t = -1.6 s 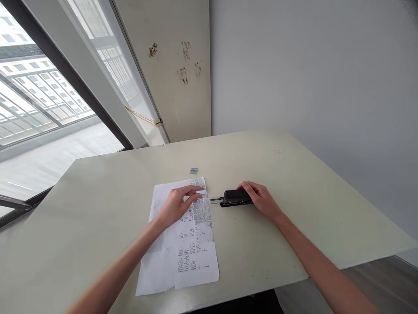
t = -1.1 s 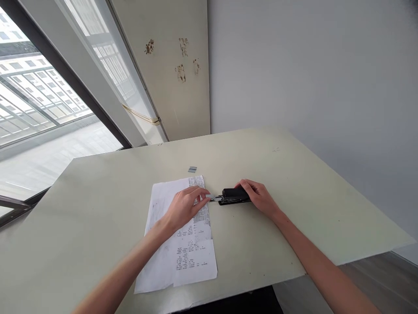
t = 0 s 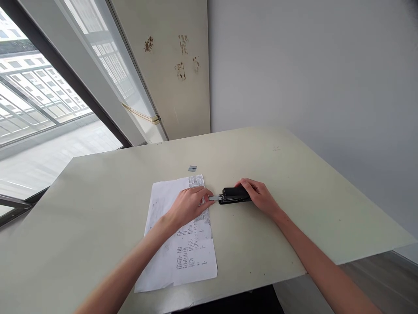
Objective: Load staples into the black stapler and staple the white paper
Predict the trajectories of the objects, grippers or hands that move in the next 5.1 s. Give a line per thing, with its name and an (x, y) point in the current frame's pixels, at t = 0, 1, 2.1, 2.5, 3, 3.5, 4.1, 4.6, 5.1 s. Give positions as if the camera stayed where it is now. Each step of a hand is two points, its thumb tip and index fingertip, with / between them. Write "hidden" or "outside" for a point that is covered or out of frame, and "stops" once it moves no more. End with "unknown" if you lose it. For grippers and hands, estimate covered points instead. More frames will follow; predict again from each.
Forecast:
black stapler: (235, 195) (237, 198) (232, 215) (234, 226) (234, 230) (225, 237) stops
white paper with writing: (178, 236) (178, 236) (176, 239) (177, 245) (183, 246) (184, 250) (188, 251) stops
left hand: (236, 196)/(233, 195) (249, 195)/(242, 197) outside/(218, 248) (205, 288)/(224, 270) (229, 310)/(236, 272) (234, 271)/(244, 238) (239, 272)/(247, 239) stops
right hand: (264, 176)/(258, 188) (262, 177)/(260, 186) (259, 191)/(258, 204) (260, 201)/(260, 213) (258, 198)/(253, 211) (232, 199)/(229, 200) (229, 203)/(228, 199) stops

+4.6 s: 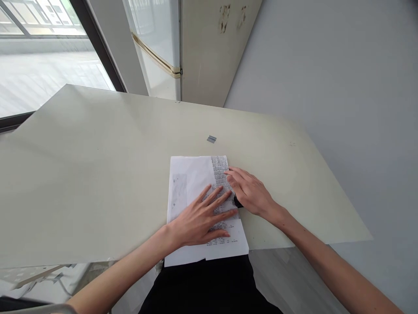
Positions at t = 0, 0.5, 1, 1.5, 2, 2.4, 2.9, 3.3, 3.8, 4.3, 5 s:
black stapler: (238, 202) (237, 202) (245, 202) (244, 202) (240, 202) (239, 202) (237, 204) (270, 202) (248, 201) (258, 200) (265, 203)
white paper with writing: (203, 207) (203, 207) (204, 206) (204, 206) (204, 206) (204, 206) (205, 206) (205, 208) (204, 204) (211, 199) (202, 202)
right hand: (250, 173)/(244, 170) (250, 174)/(243, 170) (257, 170)/(246, 169) (256, 170)/(246, 170) (252, 172)/(245, 170) (252, 173)/(244, 171) (250, 176)/(245, 171) (247, 180)/(243, 169) (269, 178)/(259, 171) (287, 204)/(282, 194) (293, 206)/(286, 197)

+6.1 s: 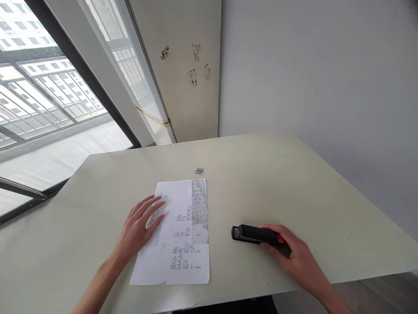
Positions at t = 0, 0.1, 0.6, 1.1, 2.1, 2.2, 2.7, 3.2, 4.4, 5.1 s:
black stapler: (259, 235) (259, 235) (259, 235) (258, 234) (259, 235) (259, 235) (258, 235) (258, 234) (253, 229) (231, 243)
short silver staple strip: hidden hidden hidden hidden hidden hidden hidden hidden (224, 225) (200, 217)
silver staple strip: (199, 172) (199, 172) (199, 172) (199, 170) (193, 172) (193, 172) (193, 172) (194, 172) (190, 176) (190, 176)
silver staple strip: (201, 169) (201, 169) (201, 169) (200, 168) (193, 169) (194, 170) (193, 169) (194, 170) (190, 173) (190, 173)
left hand: (185, 212)/(188, 199) (192, 203)/(195, 195) (217, 169)/(218, 167) (221, 167)/(223, 166) (215, 168)/(217, 165) (215, 168)/(216, 167) (215, 167)/(215, 170) (216, 164)/(214, 169) (226, 209)/(229, 209) (226, 204)/(230, 203)
right hand: (287, 236)/(282, 225) (286, 236)/(282, 225) (286, 235)/(283, 226) (287, 235)/(282, 226) (287, 235)/(283, 225) (286, 235)/(283, 226) (286, 236)/(282, 226) (286, 234)/(283, 225) (286, 236)/(280, 223) (265, 248)/(250, 252)

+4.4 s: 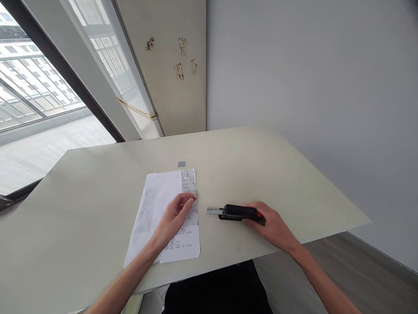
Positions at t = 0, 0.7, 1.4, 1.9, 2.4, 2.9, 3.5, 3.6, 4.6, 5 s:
black stapler: (240, 213) (220, 222) (226, 205) (253, 168) (246, 154) stops
short silver staple strip: (214, 211) (190, 205) hidden hidden (177, 205) (192, 202) (253, 183) (261, 181) (262, 175) (262, 172)
left hand: (215, 195)/(218, 195) (215, 192)/(218, 190) (226, 208)/(230, 190) (198, 192)/(201, 197) (199, 184)/(203, 186) (208, 178)/(224, 177) (179, 194)/(181, 187) (174, 194)/(173, 185) (175, 198)/(172, 182) (175, 199)/(173, 185)
right hand: (268, 214)/(263, 205) (249, 222)/(236, 224) (252, 207)/(250, 198) (271, 165)/(278, 160) (265, 151)/(270, 143) (214, 202)/(211, 189) (272, 181)/(272, 179) (280, 177)/(282, 175) (268, 171)/(270, 165) (216, 171)/(214, 165)

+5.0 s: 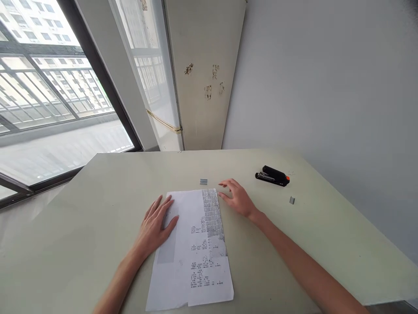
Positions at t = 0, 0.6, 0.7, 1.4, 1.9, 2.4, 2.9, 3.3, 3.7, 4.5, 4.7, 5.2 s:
black stapler: (273, 176) (273, 176) (273, 176) (273, 176) (273, 176) (273, 170) (266, 180) (260, 210) (263, 236) (271, 238) stops
silver staple strip: (204, 183) (207, 184) (212, 185) (295, 210) (297, 204) (298, 208) stops
silver staple strip: (204, 181) (207, 181) (212, 182) (297, 208) (299, 202) (301, 205) stops
left hand: (198, 214)/(196, 197) (197, 214)/(196, 198) (197, 213)/(196, 198) (198, 210)/(197, 196) (198, 209)/(197, 195) (196, 209)/(196, 195) (197, 210)/(196, 196) (206, 228)/(209, 208) (212, 258)/(217, 230) (240, 281)/(250, 250) (239, 279)/(248, 248) (237, 276)/(247, 248)
right hand: (242, 189)/(240, 182) (230, 181)/(227, 174) (235, 182)/(232, 175) (320, 212)/(321, 202) (322, 206)/(324, 198) (297, 174)/(300, 164) (286, 181)/(283, 177) (281, 209)/(276, 204) (285, 234)/(279, 227) (310, 230)/(295, 225) (311, 231)/(296, 227) (329, 213)/(328, 207)

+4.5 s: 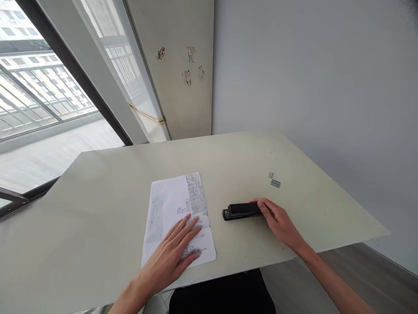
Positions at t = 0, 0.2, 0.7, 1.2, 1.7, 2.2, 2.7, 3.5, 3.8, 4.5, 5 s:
silver staple strip: (275, 185) (275, 185) (275, 185) (272, 184) (274, 182) (275, 183) (272, 187) (223, 211) (218, 220) (193, 202) (198, 208)
left hand: (220, 250)/(227, 223) (219, 249)/(226, 223) (218, 247)/(225, 223) (218, 246)/(225, 223) (217, 246)/(225, 223) (217, 245)/(224, 222) (217, 245)/(224, 223) (226, 219)/(229, 211) (236, 221)/(237, 212) (219, 188)/(215, 198) (253, 208)/(248, 206)
right hand: (281, 201)/(271, 199) (281, 202)/(272, 201) (300, 186)/(301, 181) (297, 183)/(297, 182) (301, 181)/(300, 180) (300, 182)/(300, 181) (298, 187)/(296, 187) (250, 206)/(250, 204) (243, 213)/(244, 213) (283, 201)/(277, 197) (273, 210)/(265, 199)

